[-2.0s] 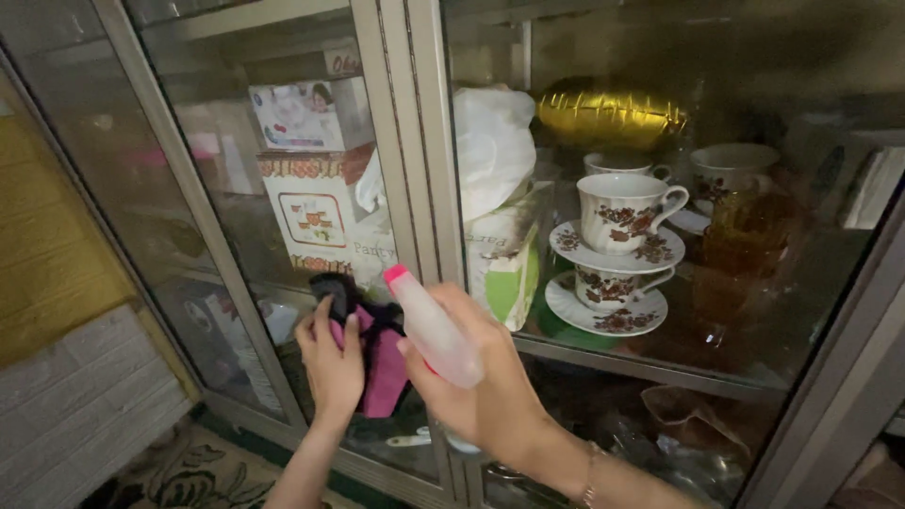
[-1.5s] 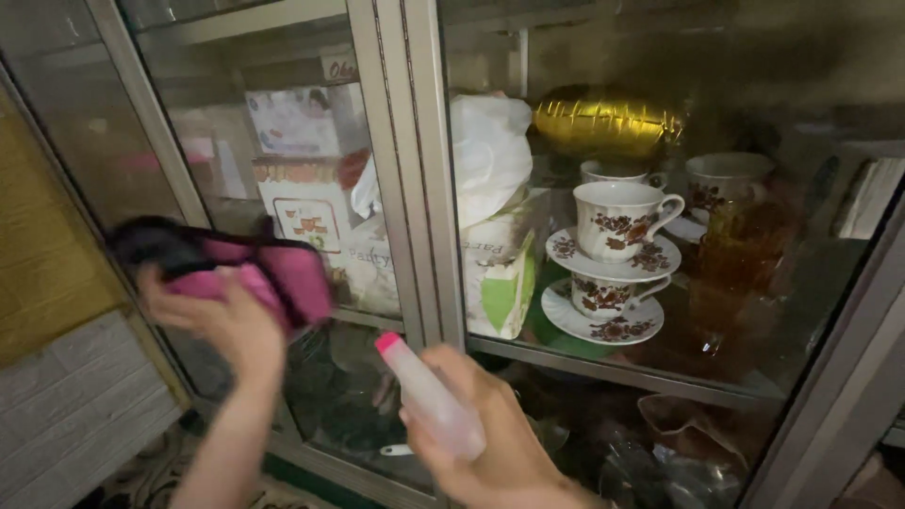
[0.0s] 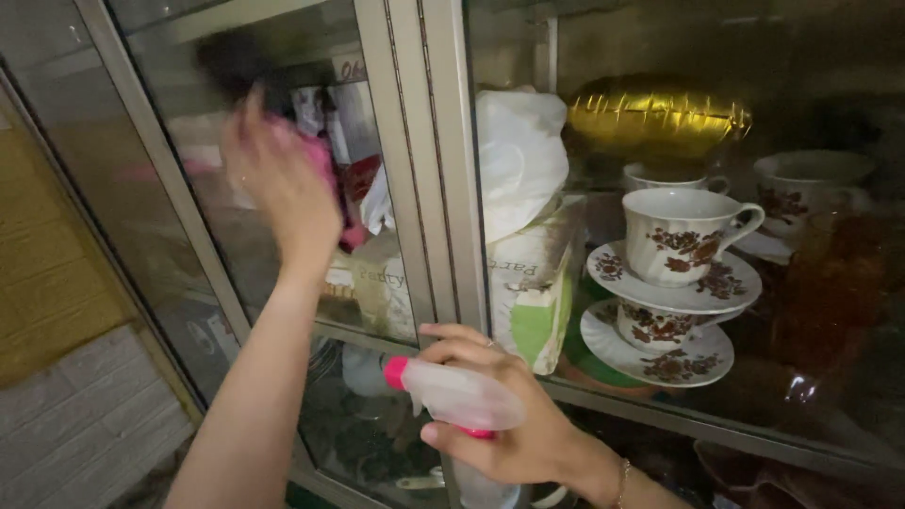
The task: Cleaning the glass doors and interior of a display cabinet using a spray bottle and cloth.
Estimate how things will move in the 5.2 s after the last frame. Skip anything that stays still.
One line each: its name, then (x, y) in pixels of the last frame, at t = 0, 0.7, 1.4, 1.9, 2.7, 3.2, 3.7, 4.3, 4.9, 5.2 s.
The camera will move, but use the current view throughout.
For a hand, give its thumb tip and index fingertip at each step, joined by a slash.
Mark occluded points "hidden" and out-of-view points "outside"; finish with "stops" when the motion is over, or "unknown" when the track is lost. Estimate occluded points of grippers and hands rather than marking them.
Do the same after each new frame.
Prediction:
pink and black cleaning cloth: (290, 139) (205, 204) (293, 190) (311, 220) (330, 360) (391, 342) (241, 232) (238, 137) (309, 48) (209, 32)
clear spray bottle with pink nozzle: (472, 424) (461, 417) (473, 422) (478, 403) (466, 277) (468, 272) (459, 269) (458, 273) stops
left hand: (280, 140)/(251, 109) (191, 181)/(163, 171) (313, 217)/(300, 185) (330, 230)/(308, 193) (335, 352)/(306, 332) (400, 354)/(373, 323) (242, 221)/(198, 211) (229, 135)/(203, 105) (304, 64)/outside (221, 46)/outside
right hand: (429, 436)/(423, 392) (428, 426)/(419, 391) (437, 434)/(425, 398) (433, 393)/(436, 351) (412, 247)/(413, 200) (414, 234)/(422, 195) (408, 236)/(410, 203) (406, 237)/(411, 190) stops

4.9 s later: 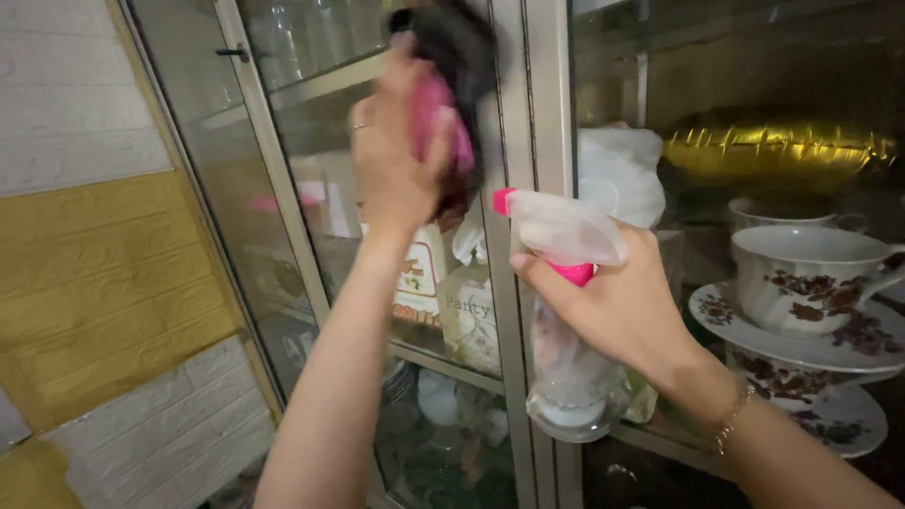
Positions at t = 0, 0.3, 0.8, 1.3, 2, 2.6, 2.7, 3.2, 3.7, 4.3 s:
pink and black cleaning cloth: (441, 106) (357, 94) (328, 126) (350, 203) (494, 149) (366, 254) (418, 264) (421, 309) (372, 308) (343, 344)
clear spray bottle with pink nozzle: (568, 304) (570, 307) (576, 309) (581, 318) (586, 314) (572, 321) (569, 322) (565, 322) stops
left hand: (434, 118)/(397, 63) (364, 104)/(337, 70) (344, 160)/(304, 110) (363, 222)/(333, 208) (509, 174)/(478, 122) (390, 273)/(341, 245) (435, 285)/(384, 245) (439, 324)/(415, 296) (402, 338)/(377, 317) (354, 344)/(326, 335)
right hand: (523, 265)/(530, 226) (523, 270)/(531, 226) (527, 271)/(533, 228) (535, 281)/(537, 234) (535, 276)/(543, 228) (524, 284)/(522, 238) (524, 283)/(522, 240) (520, 285)/(521, 244) stops

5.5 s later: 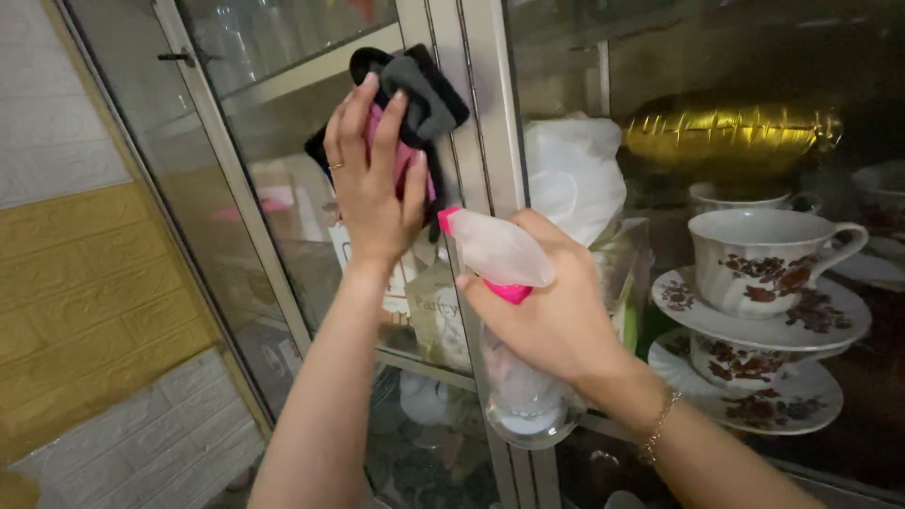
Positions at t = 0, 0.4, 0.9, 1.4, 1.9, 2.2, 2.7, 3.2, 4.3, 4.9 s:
pink and black cleaning cloth: (396, 130) (282, 188) (345, 133) (292, 137) (302, 138) (384, 79) (255, 191) (400, 129) (319, 288) (449, 319)
left hand: (410, 151)/(384, 94) (284, 181)/(257, 161) (355, 138)/(320, 97) (293, 125)/(273, 125) (286, 124)/(258, 108) (368, 53)/(339, 25) (261, 195)/(252, 186) (399, 116)/(369, 81) (345, 300)/(326, 282) (477, 346)/(462, 319)
right hand: (467, 281)/(474, 257) (466, 288)/(474, 257) (467, 283)/(481, 255) (464, 286)/(483, 258) (458, 288)/(474, 258) (467, 293)/(480, 253) (460, 295)/(475, 255) stops

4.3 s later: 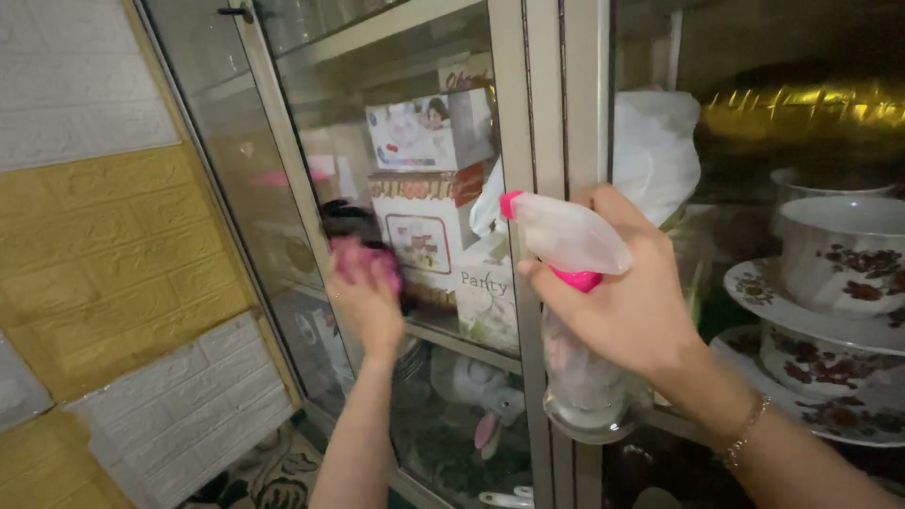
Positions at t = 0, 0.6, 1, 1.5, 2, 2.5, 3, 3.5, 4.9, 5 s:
pink and black cleaning cloth: (362, 254) (496, 295) (362, 308) (510, 340) (359, 280) (477, 256) (388, 210) (437, 79) (440, 320) (444, 361)
left hand: (387, 269)/(369, 250) (522, 323)/(510, 295) (382, 304)/(355, 293) (526, 356)/(505, 327) (363, 272)/(333, 261) (472, 263)/(461, 233) (397, 206)/(364, 183) (461, 83)/(416, 30) (442, 322)/(418, 303) (458, 361)/(434, 345)

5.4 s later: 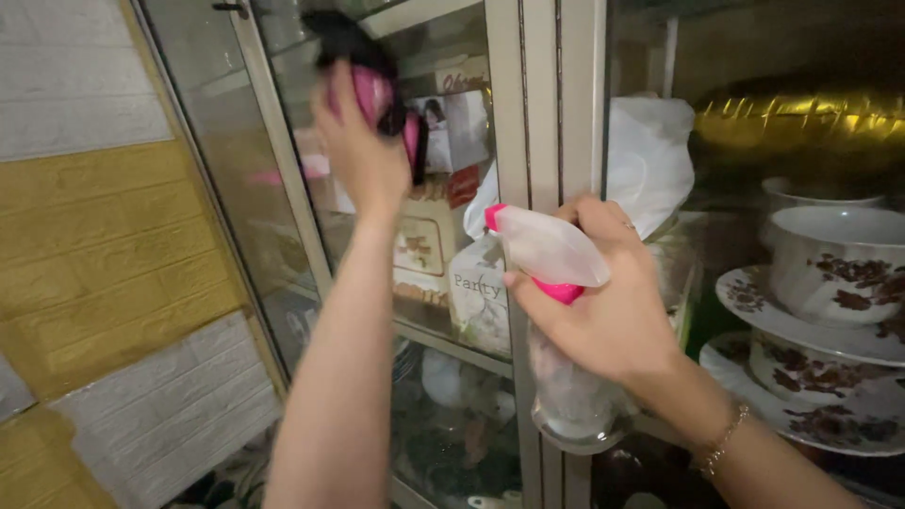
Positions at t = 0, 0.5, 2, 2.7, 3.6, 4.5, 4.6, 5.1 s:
pink and black cleaning cloth: (368, 96) (386, 265) (343, 356) (321, 221) (400, 102) (410, 283) (455, 298) (384, 384)
clear spray bottle with pink nozzle: (564, 317) (561, 322) (550, 337) (561, 335) (555, 325) (551, 333) (551, 334) (553, 344)
left hand: (407, 124)/(342, 68) (418, 276)/(363, 246) (356, 319)/(372, 327) (351, 209)/(310, 211) (451, 135)/(383, 86) (444, 311)/(393, 275) (485, 332)/(448, 290) (419, 406)/(384, 377)
right hand: (515, 278)/(541, 242) (510, 283)/(541, 241) (500, 300)/(530, 267) (504, 301)/(524, 272) (500, 292)/(512, 259) (501, 300)/(515, 269) (502, 302)/(513, 271) (498, 308)/(512, 283)

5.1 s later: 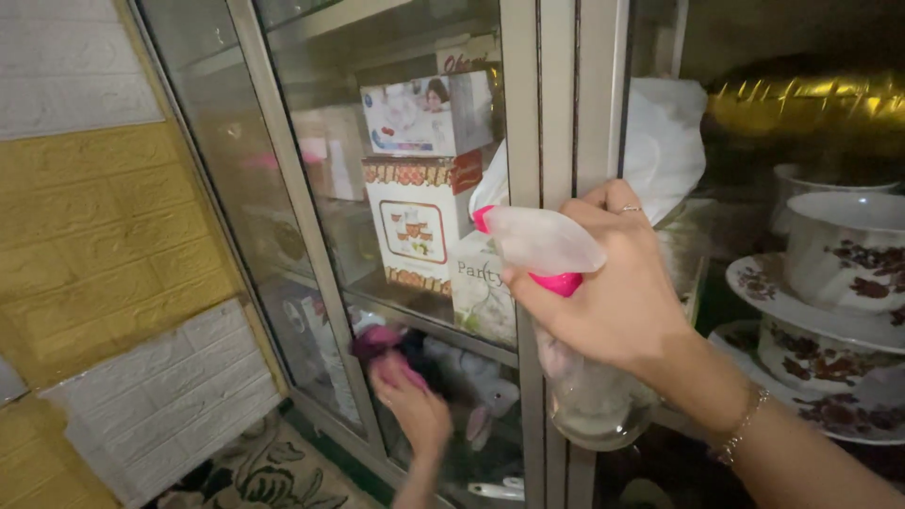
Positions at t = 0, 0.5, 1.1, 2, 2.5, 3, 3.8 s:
pink and black cleaning cloth: (390, 362) (450, 253) (366, 235) (392, 214) (418, 212) (415, 290) (408, 344)
left hand: (425, 383)/(390, 355) (481, 292)/(455, 248) (406, 244)/(351, 214) (350, 169)/(359, 163) (436, 184)/(405, 155) (383, 237)/(354, 247) (434, 324)/(403, 300)
right hand: (514, 276)/(528, 252) (518, 281)/(527, 250) (516, 284)/(523, 251) (515, 289)/(508, 244) (511, 288)/(522, 253) (512, 291)/(519, 258) (513, 295)/(519, 260)

